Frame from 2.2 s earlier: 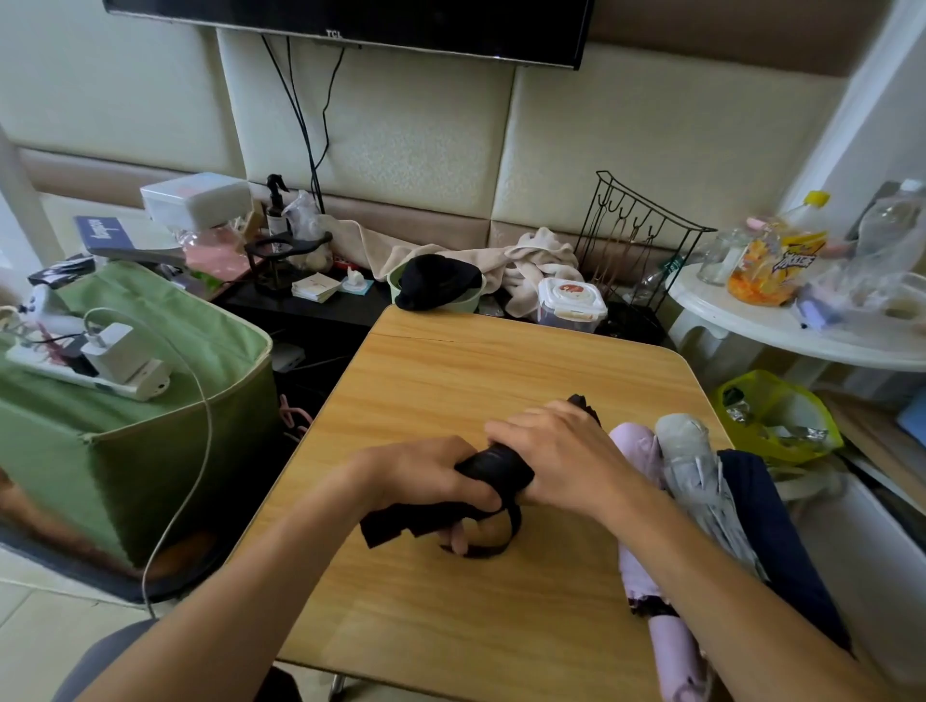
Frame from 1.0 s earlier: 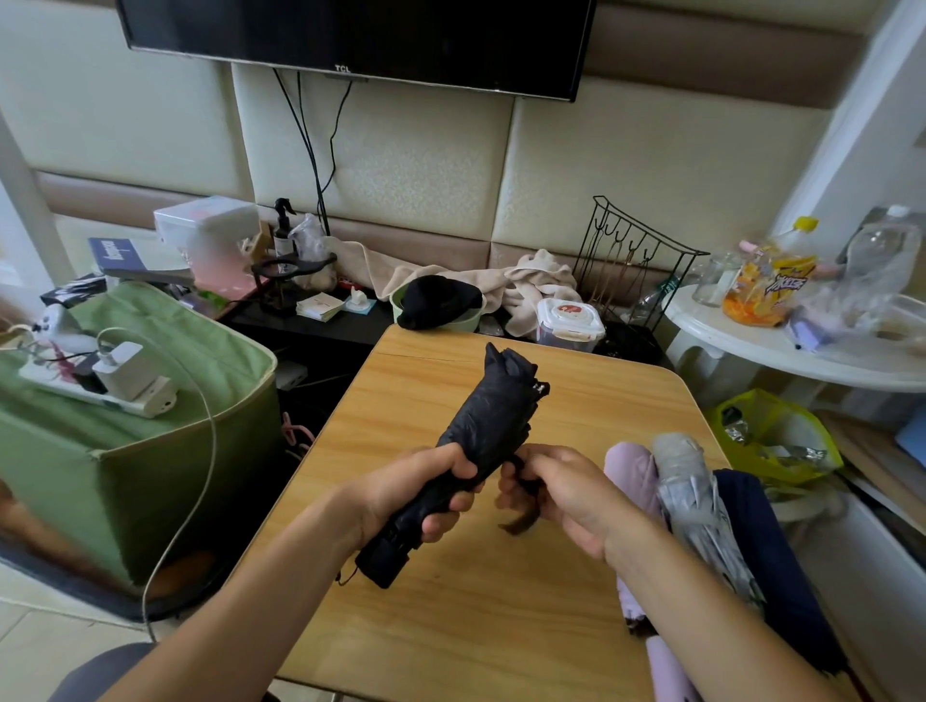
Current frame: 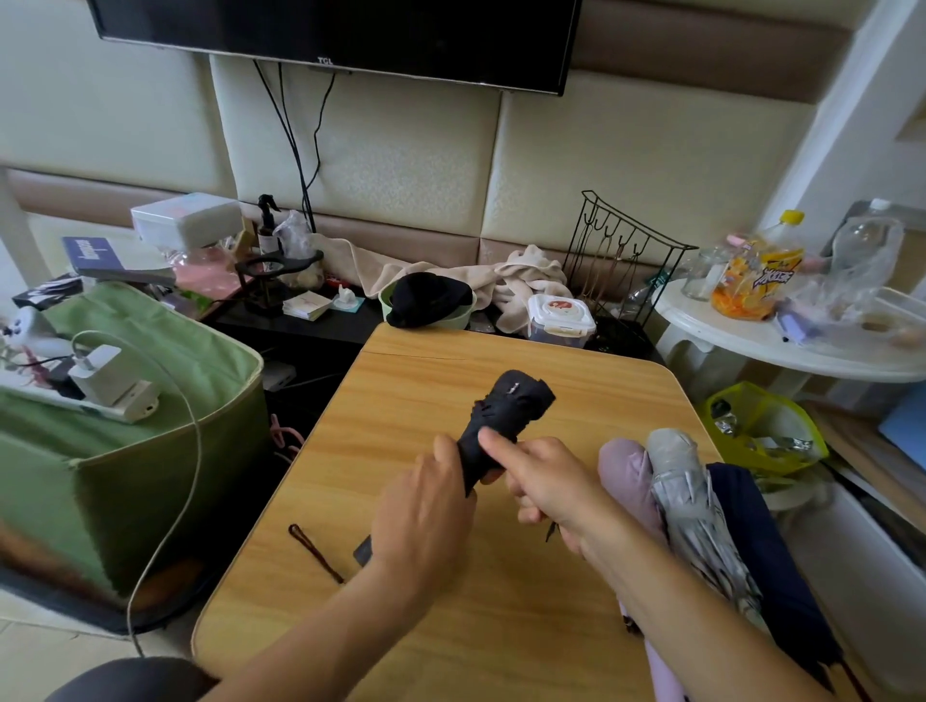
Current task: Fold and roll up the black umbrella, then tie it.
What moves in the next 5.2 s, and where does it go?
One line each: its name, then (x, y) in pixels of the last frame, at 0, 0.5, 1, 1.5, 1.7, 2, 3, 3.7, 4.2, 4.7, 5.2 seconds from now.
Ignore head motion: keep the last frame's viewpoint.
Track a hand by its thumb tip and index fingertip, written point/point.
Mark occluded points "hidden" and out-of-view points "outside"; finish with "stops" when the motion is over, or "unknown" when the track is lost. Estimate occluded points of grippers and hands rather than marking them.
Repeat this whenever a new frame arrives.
black folding umbrella: (463, 466) (467, 453) (507, 471) (486, 464) (490, 462) (506, 468) (458, 473) (496, 499) (473, 474) (455, 468) (460, 474)
left hand: (461, 476)/(449, 462) (475, 468)/(464, 464) (522, 494)/(501, 437) (493, 480)/(462, 477) (498, 483)/(469, 465) (524, 492)/(488, 470) (492, 484)/(490, 499) (512, 525)/(552, 545) (489, 485)/(514, 501) (477, 470)/(465, 460) (481, 475)/(478, 475)
right hand: (481, 429)/(488, 475) (484, 434)/(502, 451) (501, 429)/(504, 457) (498, 435)/(523, 459) (494, 421)/(508, 454) (494, 434)/(504, 465) (526, 470)/(494, 443) (510, 461)/(472, 495) (497, 473)/(507, 485) (496, 459)/(508, 489) (505, 459)/(486, 444)

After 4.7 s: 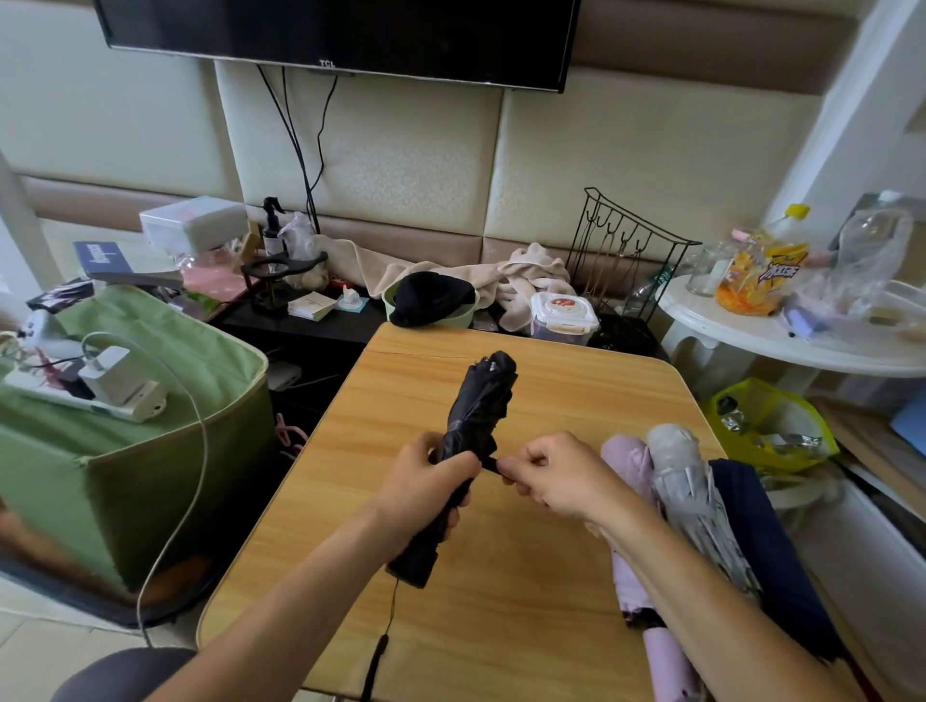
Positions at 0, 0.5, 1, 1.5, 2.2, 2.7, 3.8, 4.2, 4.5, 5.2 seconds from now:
black folding umbrella: (456, 465) (460, 470) (460, 489) (470, 482) (508, 509) (475, 492) (465, 522) (480, 518) (475, 502) (486, 501)
left hand: (477, 466)/(466, 456) (480, 471)/(478, 471) (490, 493)/(483, 493) (497, 452)/(509, 464) (521, 469)/(512, 515) (512, 501)/(486, 492) (465, 421)/(526, 492) (542, 511)/(519, 487) (513, 522)/(490, 473) (496, 516)/(486, 495)
right hand: (496, 456)/(508, 485) (505, 455)/(485, 441) (482, 451)/(475, 441) (479, 450)/(527, 390) (551, 377)/(570, 415) (503, 420)/(529, 443) (466, 453)/(484, 395) (535, 367)/(531, 388) (512, 412)/(510, 413) (553, 377)/(514, 418)

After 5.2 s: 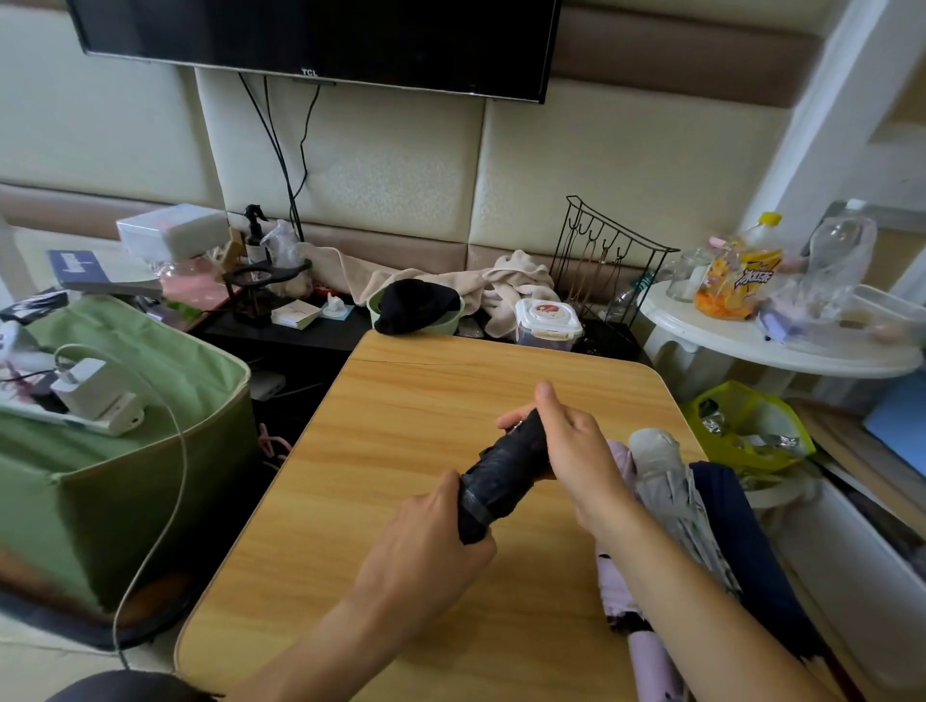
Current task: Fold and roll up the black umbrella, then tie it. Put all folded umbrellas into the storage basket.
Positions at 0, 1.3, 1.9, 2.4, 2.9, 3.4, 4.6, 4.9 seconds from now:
black folding umbrella: (470, 510) (505, 529) (629, 508) (641, 535) (617, 530) (622, 522) (824, 649) (776, 671)
bunch of folded umbrellas (pink, grey, navy): (684, 533) (684, 533) (684, 533) (710, 581) (705, 564) (697, 558) (893, 681) (821, 682)
left hand: (481, 524)/(470, 503) (514, 564)/(495, 551) (642, 493)/(619, 524) (681, 538)/(619, 489) (679, 510)/(651, 530) (692, 489)/(622, 494) (825, 606)/(757, 627) (775, 645)/(722, 646)
right hand: (536, 384)/(498, 425) (529, 414)/(540, 432) (658, 438)/(677, 433) (657, 501)/(703, 484) (680, 503)/(702, 492) (680, 489)/(673, 479) (856, 601)/(848, 589) (802, 626)/(794, 611)

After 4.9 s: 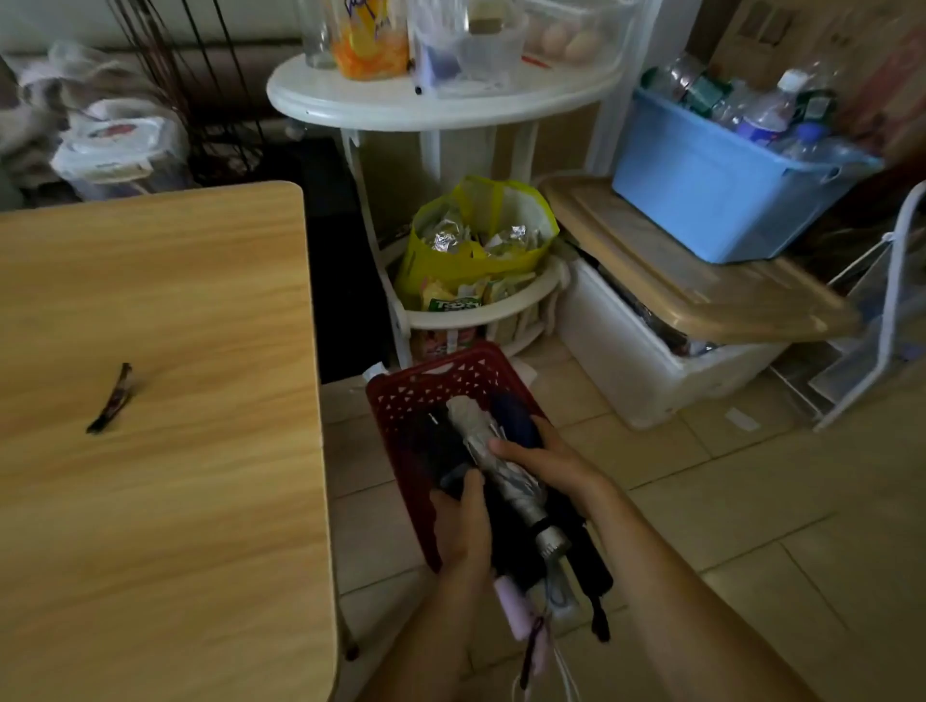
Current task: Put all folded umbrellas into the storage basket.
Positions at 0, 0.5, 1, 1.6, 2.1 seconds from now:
black folding umbrella: (470, 495) (447, 449) (436, 506) (423, 506) (423, 506)
bunch of folded umbrellas (pink, grey, navy): (515, 485) (485, 445) (476, 511) (467, 507) (467, 507)
left hand: (473, 467)/(442, 483) (460, 443)/(435, 433) (457, 523)/(431, 496) (481, 586)/(448, 508) (495, 564)/(449, 503)
right hand: (484, 442)/(507, 419) (467, 414)/(493, 387) (458, 491)/(484, 455) (451, 516)/(465, 471) (478, 517)/(472, 479)

